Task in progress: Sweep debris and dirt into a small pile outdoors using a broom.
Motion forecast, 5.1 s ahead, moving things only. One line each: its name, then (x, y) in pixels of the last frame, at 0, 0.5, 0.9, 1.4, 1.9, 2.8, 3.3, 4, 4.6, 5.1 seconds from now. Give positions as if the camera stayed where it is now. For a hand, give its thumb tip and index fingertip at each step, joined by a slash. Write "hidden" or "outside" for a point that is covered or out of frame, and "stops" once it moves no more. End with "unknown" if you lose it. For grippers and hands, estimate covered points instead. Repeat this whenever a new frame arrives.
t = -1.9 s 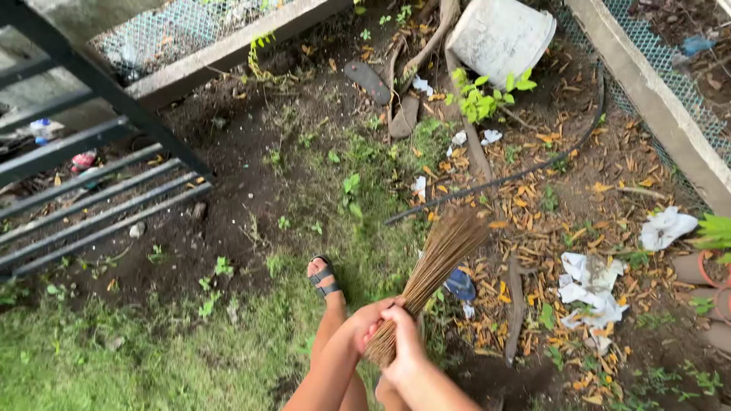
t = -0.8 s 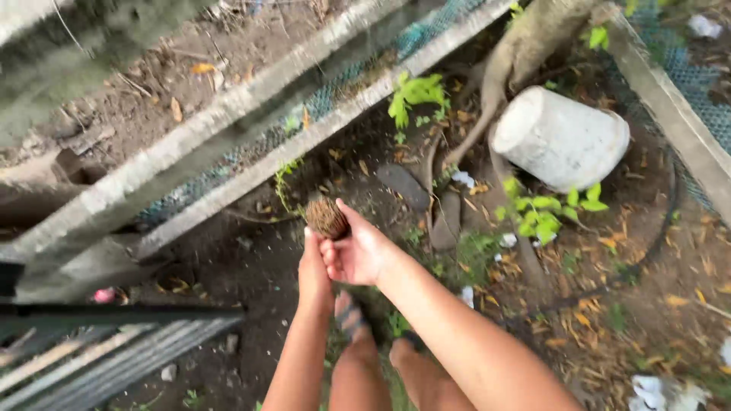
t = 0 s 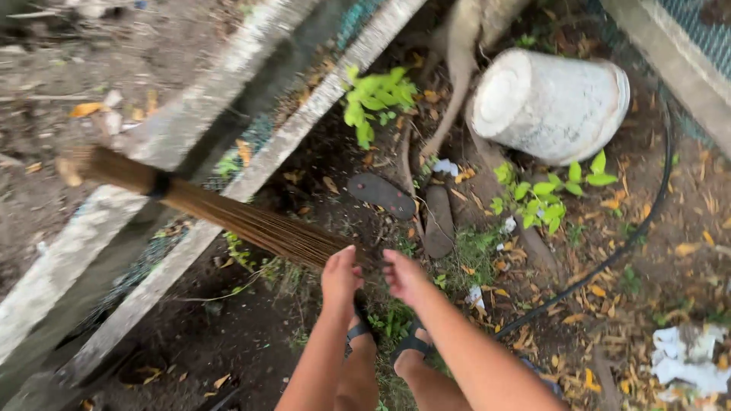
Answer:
dark gray flip-flop with red plugs: (380, 195) (380, 195) (381, 202) (411, 207) (441, 191) (456, 158) (438, 154) (536, 183) hidden hidden
brown-gray flip-flop: (437, 220) (437, 220) (437, 228) (437, 211) (444, 180) (458, 144) (436, 142) (462, 162) outside outside
white plastic bucket: (548, 106) (548, 106) (548, 106) (548, 106) (548, 106) (577, 62) (561, 76) (521, 235) (445, 368) outside
left hand: (348, 248)/(350, 248) (382, 222)/(382, 226) (382, 210)/(379, 212) (408, 209)/(404, 212) (431, 173)/(422, 182) (444, 144)/(434, 147) (426, 147)/(417, 153) (500, 211)/(482, 200) outside/(490, 399) outside
right hand: (384, 252)/(385, 260) (433, 267)/(433, 268) (429, 253)/(430, 260) (445, 244)/(447, 239) (577, 163)/(591, 165) (602, 120)/(641, 115) (587, 131)/(620, 120) (554, 307)/(556, 297) outside outside

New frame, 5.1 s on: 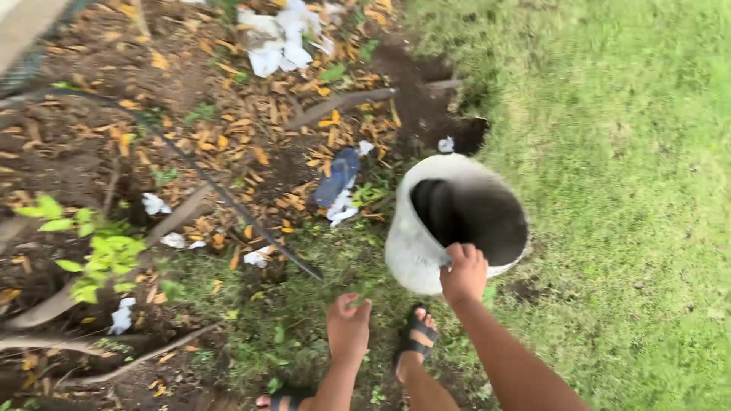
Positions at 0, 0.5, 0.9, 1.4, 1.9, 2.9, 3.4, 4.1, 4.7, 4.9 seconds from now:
brown-gray flip-flop: (434, 208) (537, 229) (537, 229) hidden hidden hidden hidden hidden hidden hidden
white plastic bucket: (455, 225) (535, 250) (535, 250) (535, 250) (535, 250) (535, 250) hidden hidden hidden hidden
blue flip-flop: (337, 177) (337, 177) (337, 177) (364, 154) (392, 158) hidden hidden hidden hidden hidden
left hand: (369, 302)/(356, 297) (387, 273)/(374, 270) (369, 224)/(358, 227) (353, 172)/(340, 172) (380, 195)/(362, 173) (281, 276)/(261, 278) outside outside outside outside
right hand: (443, 268)/(446, 252) (466, 253)/(468, 239) (406, 214)/(410, 211) (366, 178)/(373, 165) (402, 166)/(401, 162) (289, 242)/(290, 239) outside outside outside outside

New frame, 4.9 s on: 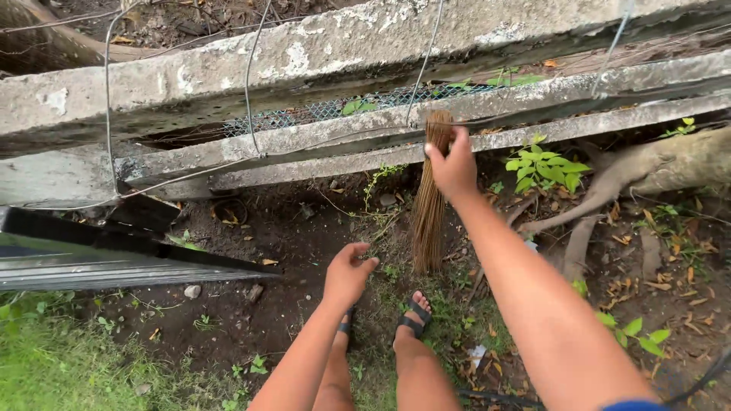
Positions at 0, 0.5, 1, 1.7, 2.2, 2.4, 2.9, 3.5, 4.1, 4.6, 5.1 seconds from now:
stick broom: (432, 194) (463, 302) (499, 310) (488, 306) (537, 325) (538, 320) (510, 270) (575, 268) (652, 305) (714, 354) (690, 344)
left hand: (375, 260)/(365, 246) (470, 339)/(474, 288) (431, 304)/(427, 294) (417, 306)/(418, 301) (424, 307)/(426, 303) (431, 312)/(433, 307) (447, 305)/(449, 303) (466, 288)/(465, 287) (517, 300)/(512, 296) (557, 313)/(551, 309) (564, 317)/(557, 315)
right hand: (429, 146)/(450, 127) (504, 299)/(463, 317) (508, 314)/(485, 306) (510, 347)/(498, 349) (546, 351)/(525, 346) (541, 329)/(526, 330) (518, 285)/(505, 287) (584, 281)/(566, 281) (664, 404)/(686, 361) outside outside

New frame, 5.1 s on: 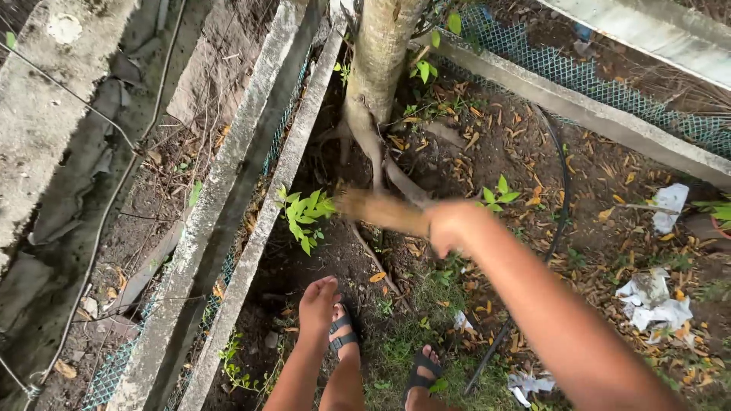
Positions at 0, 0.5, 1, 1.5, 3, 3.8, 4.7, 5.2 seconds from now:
stick broom: (394, 213) (394, 214) (402, 236) (397, 217) (406, 213) (337, 261) (321, 351) (362, 387)
left hand: (333, 283)/(336, 282) (335, 284)/(338, 281) (338, 282)/(340, 280) (347, 274)/(350, 273) (342, 285)/(344, 284) (313, 297)/(322, 296) (274, 317)/(281, 322) (282, 318)/(288, 321)
right hand: (443, 256)/(445, 242) (445, 234)/(450, 218) (453, 259)/(452, 245) (443, 264)/(443, 247) (451, 254)/(459, 239) (348, 318)/(346, 322) (301, 381)/(303, 393) outside

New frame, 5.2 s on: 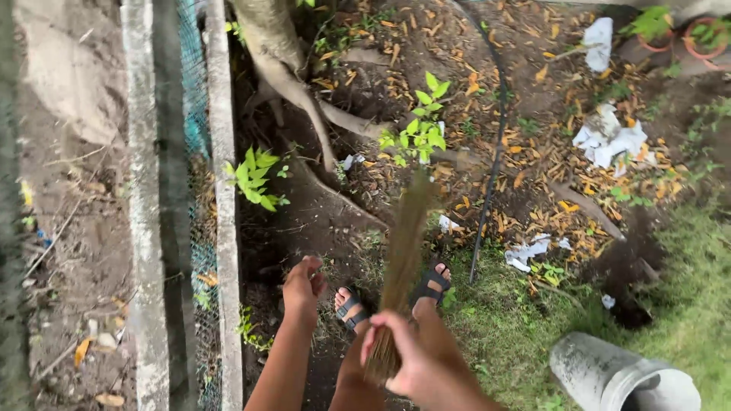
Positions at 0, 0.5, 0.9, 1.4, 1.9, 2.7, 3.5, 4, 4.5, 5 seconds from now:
stick broom: (400, 274) (408, 287) (367, 257) (303, 225) (277, 279) (362, 266) (382, 199) (349, 177) (360, 194) (374, 176)
small white paper scrap: (352, 161) (352, 161) (352, 161) (352, 161) (352, 161) (352, 161) (352, 161) (383, 138) (395, 153) (402, 153)
left hand: (306, 260)/(313, 261) (324, 266)/(326, 278) (357, 285)/(358, 304) (300, 252)/(303, 263) (283, 303)/(292, 303) (345, 294)/(355, 298) (324, 276)/(322, 277) (310, 280)/(316, 280) (312, 271)/(316, 272) (315, 276)/(316, 275)
right hand: (375, 317)/(377, 325) (367, 326)/(362, 330) (354, 291)/(348, 300) (298, 268)/(299, 274) (285, 318)/(287, 328) (358, 296)/(364, 301) (357, 223)/(356, 233) (339, 197)/(335, 204) (353, 214)/(352, 221) (371, 186)/(363, 196)

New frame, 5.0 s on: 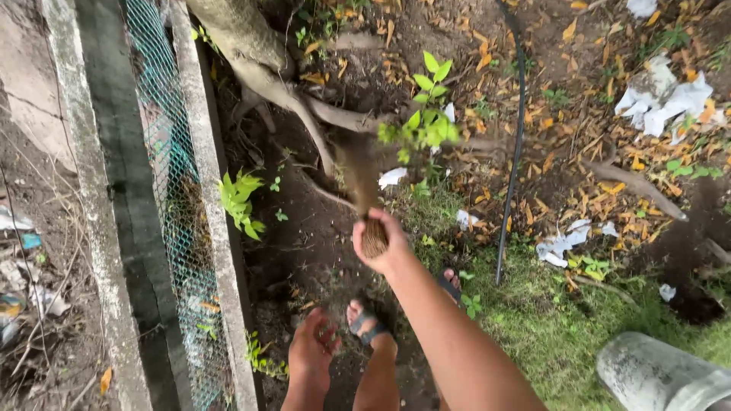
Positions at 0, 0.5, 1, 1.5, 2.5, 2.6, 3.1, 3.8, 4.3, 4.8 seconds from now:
stick broom: (365, 200) (382, 197) (388, 216) (403, 260) (417, 278) (382, 266) (304, 267) (336, 240) (317, 226) (326, 226)
small white paper scrap: (392, 177) (353, 179) (355, 187) (455, 132) (458, 114) stops
left hand: (313, 316)/(315, 311) (309, 300)/(315, 298) (322, 300)/(328, 303) (311, 301)/(315, 295) (330, 301)/(334, 294) (324, 304)/(327, 296) (295, 318)/(305, 310) (305, 310)/(312, 307) (309, 301)/(317, 298) (268, 275)/(280, 270)
right hand: (363, 212)/(355, 224) (381, 211)/(372, 220) (358, 242)/(362, 248) (359, 302)/(360, 309) (373, 333)/(375, 336) (382, 311)/(390, 316) (289, 292)/(285, 305) (321, 260)/(318, 271) (320, 246)/(315, 255) (321, 232)/(314, 240)

